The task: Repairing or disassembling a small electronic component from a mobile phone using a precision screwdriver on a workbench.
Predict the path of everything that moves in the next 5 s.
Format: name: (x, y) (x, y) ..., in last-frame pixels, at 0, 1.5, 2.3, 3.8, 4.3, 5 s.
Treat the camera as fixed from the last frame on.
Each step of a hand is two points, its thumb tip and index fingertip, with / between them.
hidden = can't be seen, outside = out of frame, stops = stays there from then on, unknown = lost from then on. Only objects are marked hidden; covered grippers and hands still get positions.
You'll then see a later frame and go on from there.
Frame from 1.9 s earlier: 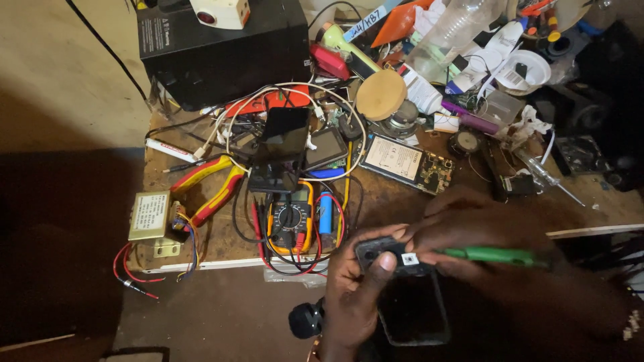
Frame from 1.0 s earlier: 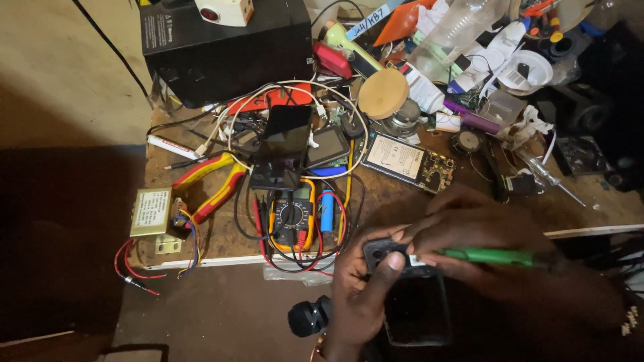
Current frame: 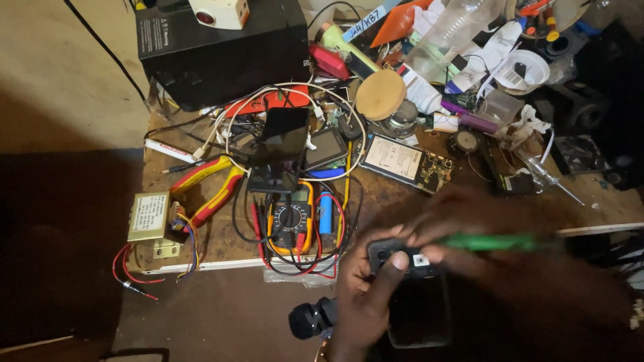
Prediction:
dark gray phone housing frame: (414, 291) (410, 295) (405, 289) (401, 274) (408, 277) (406, 277)
green precision screwdriver: (488, 242) (498, 237) (485, 204) (479, 272) (486, 266) (484, 281)
left hand: (401, 257)/(401, 235) (397, 255)/(404, 231) (375, 255)/(390, 224) (365, 241)/(390, 223) (370, 242)/(394, 225) (367, 245)/(384, 221)
right hand: (428, 257)/(415, 248) (429, 251)/(428, 245) (453, 226)/(448, 220) (422, 275)/(415, 277) (427, 266)/(415, 265) (434, 278)/(408, 263)

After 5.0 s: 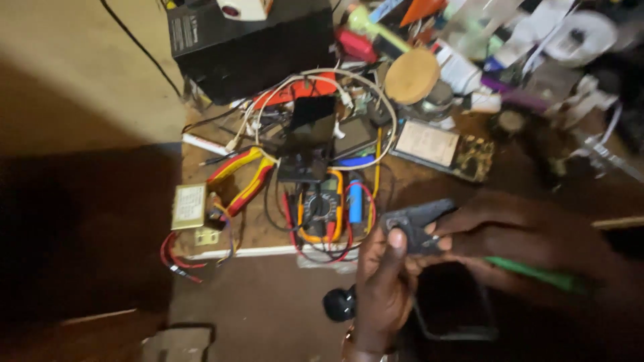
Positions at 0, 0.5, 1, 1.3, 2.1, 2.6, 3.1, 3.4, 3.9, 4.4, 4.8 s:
green precision screwdriver: (526, 270) (524, 267) (524, 259) (536, 261) (536, 245) (540, 246) (538, 248) (538, 246) (536, 245) (541, 244) (541, 234)
left hand: (397, 232)/(415, 208) (395, 232)/(411, 208) (397, 233)/(414, 212) (393, 234)/(414, 215) (403, 237)/(425, 219) (403, 236)/(426, 223) (403, 236)/(426, 222) (403, 233)/(425, 219) (404, 235)/(424, 215) (404, 236)/(428, 220) (408, 236)/(431, 214)
right hand: (469, 267)/(441, 251) (453, 257)/(443, 250) (457, 250)/(443, 233) (464, 253)/(452, 255) (459, 241)/(462, 235) (479, 253)/(456, 254) (470, 249)/(465, 257) (458, 254)/(459, 246) (458, 244)/(460, 241) (462, 250)/(468, 246) (470, 241)/(463, 232)

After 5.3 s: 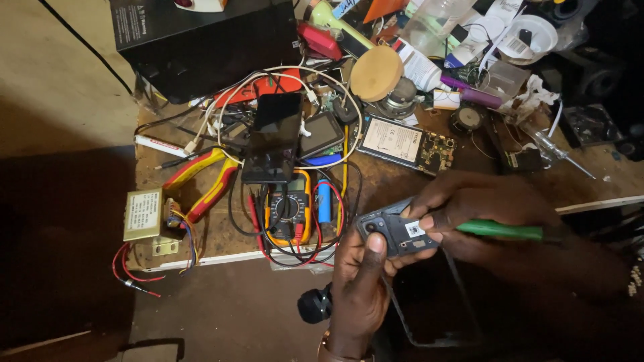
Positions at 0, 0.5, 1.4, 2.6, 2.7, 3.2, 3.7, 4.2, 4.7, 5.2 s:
right hand: (430, 233)/(435, 235) (437, 250)/(436, 245) (442, 245)/(444, 247) (430, 238)/(430, 234) (432, 237)/(431, 232) (434, 245)/(439, 249) (429, 234)/(437, 236) (437, 242)/(432, 240) (440, 239)/(440, 235) (436, 232)/(438, 236)

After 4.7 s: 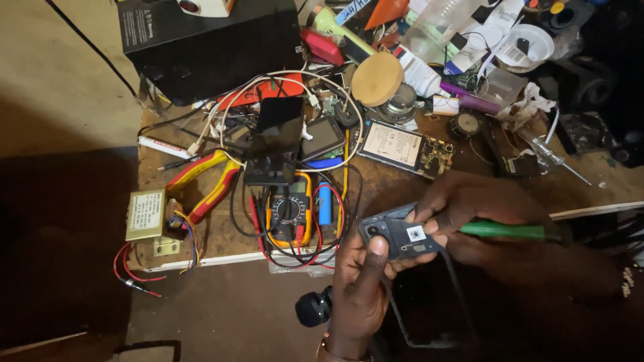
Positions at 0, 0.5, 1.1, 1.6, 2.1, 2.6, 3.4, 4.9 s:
green precision screwdriver: (501, 230) (503, 229) (501, 232) (502, 240) (498, 232) (499, 238) (496, 245) (495, 251)
right hand: (439, 243)/(438, 239) (435, 236)/(437, 239) (440, 244)/(436, 244) (439, 251)/(440, 251) (430, 236)/(428, 234) (438, 247)/(440, 248) (433, 253)/(432, 254) (430, 260)/(423, 260)

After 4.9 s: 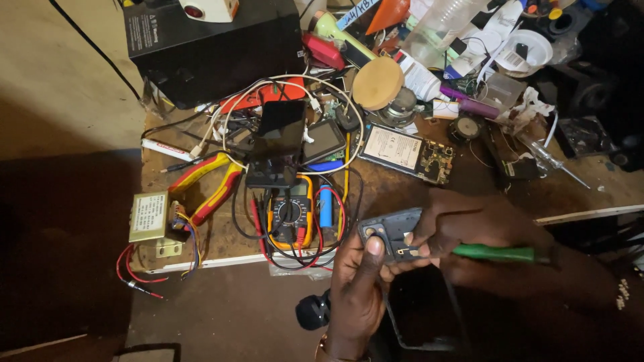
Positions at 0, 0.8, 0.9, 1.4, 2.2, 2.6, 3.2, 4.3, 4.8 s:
left hand: (375, 241)/(396, 219) (375, 233)/(386, 202) (375, 235)/(394, 212) (374, 237)/(395, 213) (375, 239)/(394, 217) (374, 236)/(391, 207) (375, 238)/(394, 212) stops
right hand: (428, 262)/(422, 262) (424, 263)/(437, 265) (429, 259)/(435, 263) (419, 254)/(430, 254) (437, 273)/(439, 270) (419, 263)/(431, 265) (427, 248)/(435, 257) (426, 256)/(432, 256) (429, 249)/(429, 252)

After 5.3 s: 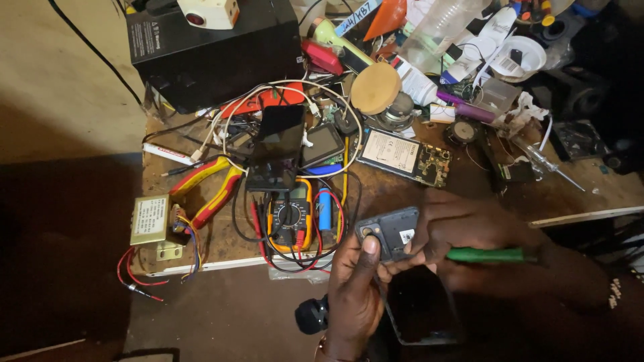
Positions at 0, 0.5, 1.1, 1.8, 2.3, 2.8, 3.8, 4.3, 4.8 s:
dark gray phone housing frame: (410, 274) (410, 272) (413, 277) (413, 275) (411, 274) (406, 270) (411, 271) (414, 272) (423, 275)
green precision screwdriver: (485, 255) (486, 249) (486, 246) (492, 235) (501, 224) (524, 183) (434, 240) (438, 246) (433, 236)
left hand: (372, 239)/(389, 210) (372, 239)/(391, 214) (374, 240)/(394, 217) (376, 239)/(400, 221) (374, 239)/(397, 219) (371, 237)/(394, 218) (381, 240)/(406, 229) (384, 240)/(407, 224) (397, 242)/(409, 226)
right hand: (442, 277)/(439, 272) (423, 255)/(429, 257) (425, 241)/(428, 245) (436, 246)/(433, 247) (437, 241)/(439, 240) (468, 193)/(464, 202) (397, 234)/(398, 230) (396, 248)/(377, 220) (403, 256)/(418, 242)

